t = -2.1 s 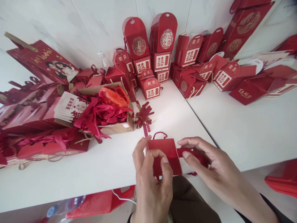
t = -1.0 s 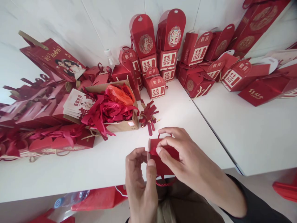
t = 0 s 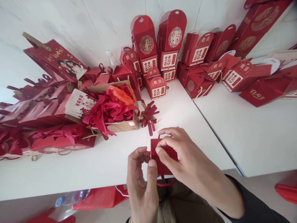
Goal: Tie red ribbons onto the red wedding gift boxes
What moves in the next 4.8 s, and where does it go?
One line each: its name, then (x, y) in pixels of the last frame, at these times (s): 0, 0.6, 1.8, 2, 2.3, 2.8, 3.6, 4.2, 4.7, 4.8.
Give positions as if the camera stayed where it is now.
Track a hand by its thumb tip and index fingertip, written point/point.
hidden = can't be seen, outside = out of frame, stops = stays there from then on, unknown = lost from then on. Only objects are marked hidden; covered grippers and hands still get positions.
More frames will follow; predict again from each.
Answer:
red gift box with red cord handles: (164, 158) (167, 157) (171, 157) (171, 159) (172, 162) (172, 158) (175, 164) (177, 164) stops
red satin ribbon: (154, 154) (148, 153) (169, 153) (169, 154) (168, 155) (173, 151) (165, 149) (160, 154) stops
left hand: (149, 157)/(145, 150) (128, 153)/(131, 157) (156, 153)/(161, 147) (153, 154)/(156, 147) (165, 156)/(168, 148) (180, 158)/(181, 160) (161, 145)/(170, 153) (166, 152)/(169, 151) (162, 150)/(166, 146) (162, 150)/(166, 146)
right hand: (160, 146)/(157, 152) (170, 146)/(166, 131) (192, 152)/(187, 156) (190, 155)/(185, 155) (181, 160)/(177, 163) (175, 156)/(179, 166) (176, 146)/(181, 155) (175, 148)/(167, 150) (170, 149)/(168, 154) (171, 149)/(170, 155)

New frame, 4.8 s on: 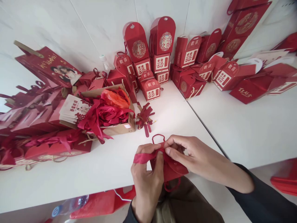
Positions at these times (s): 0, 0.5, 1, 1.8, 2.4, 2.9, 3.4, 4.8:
red satin ribbon: (154, 155) (154, 156) (155, 154) (160, 155) (164, 158) stops
left hand: (157, 151)/(161, 147) (158, 154)/(158, 151) (157, 153)/(158, 152) (160, 156)/(162, 154) (150, 166)/(152, 163) (142, 168)/(147, 163) (140, 162)/(147, 172) (135, 151)/(144, 157)
right hand: (165, 149)/(165, 155) (163, 148)/(165, 153) (164, 153)/(160, 148) (180, 138)/(176, 141) (191, 143)/(201, 154) (181, 145)/(192, 164) (183, 147)/(184, 154) (182, 148)/(181, 151)

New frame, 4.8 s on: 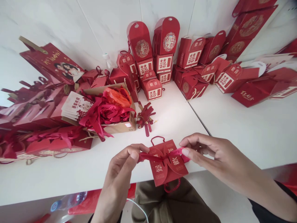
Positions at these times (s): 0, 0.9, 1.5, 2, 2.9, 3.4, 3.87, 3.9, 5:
red gift box with red cord handles: (168, 163) (168, 168) (168, 166) (167, 170) (166, 170) (165, 169) (166, 168) (166, 168) (170, 167)
red satin ribbon: (164, 157) (162, 151) (161, 150) (163, 155) (166, 155) (163, 156) (163, 157) stops
left hand: (136, 149)/(144, 155) (159, 150)/(162, 162) (165, 150)/(172, 158) (161, 148)/(168, 148) (160, 149)/(166, 150) (159, 148)/(167, 149) (162, 155)/(162, 147) (161, 156)/(161, 146) (153, 157)/(160, 162)
right hand: (182, 148)/(182, 151) (170, 150)/(165, 153) (167, 149)/(156, 143) (170, 156)/(165, 156) (174, 153)/(169, 153) (171, 157)/(165, 158) (169, 163)/(161, 149) (169, 161)/(161, 148) (163, 150)/(154, 152)

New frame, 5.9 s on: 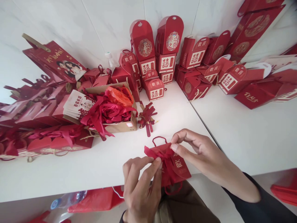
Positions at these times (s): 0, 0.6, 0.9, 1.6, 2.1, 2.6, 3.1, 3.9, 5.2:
red satin ribbon: (164, 156) (164, 160) (164, 159) (163, 160) (162, 161) (162, 161) (164, 161) (161, 171) (164, 165)
left hand: (154, 162)/(160, 161) (151, 165)/(158, 164) (152, 167)/(160, 163) (147, 167)/(150, 160) (142, 167)/(136, 156) (145, 166)/(145, 156) (143, 168)/(141, 157) (154, 181)/(155, 170) (158, 180)/(152, 175)
right hand: (172, 144)/(173, 149) (171, 153)/(165, 151) (170, 154)/(170, 159) (173, 150)/(175, 158) (179, 150)/(181, 156) (174, 152)/(171, 158) (178, 153)/(179, 160) (168, 167)/(162, 168) (165, 151)/(161, 143)

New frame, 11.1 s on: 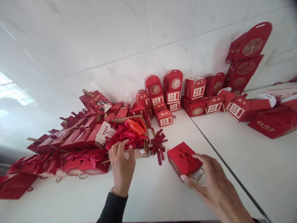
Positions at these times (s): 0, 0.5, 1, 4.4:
red gift box with gold emblem and twine handles: (184, 161) (171, 166) (167, 168) hidden
left hand: (128, 147)/(127, 142) (130, 136)/(129, 137) (131, 139)/(131, 140) unknown
right hand: (184, 171)/(191, 155) (179, 186)/(178, 165) (178, 187)/(175, 168) unknown

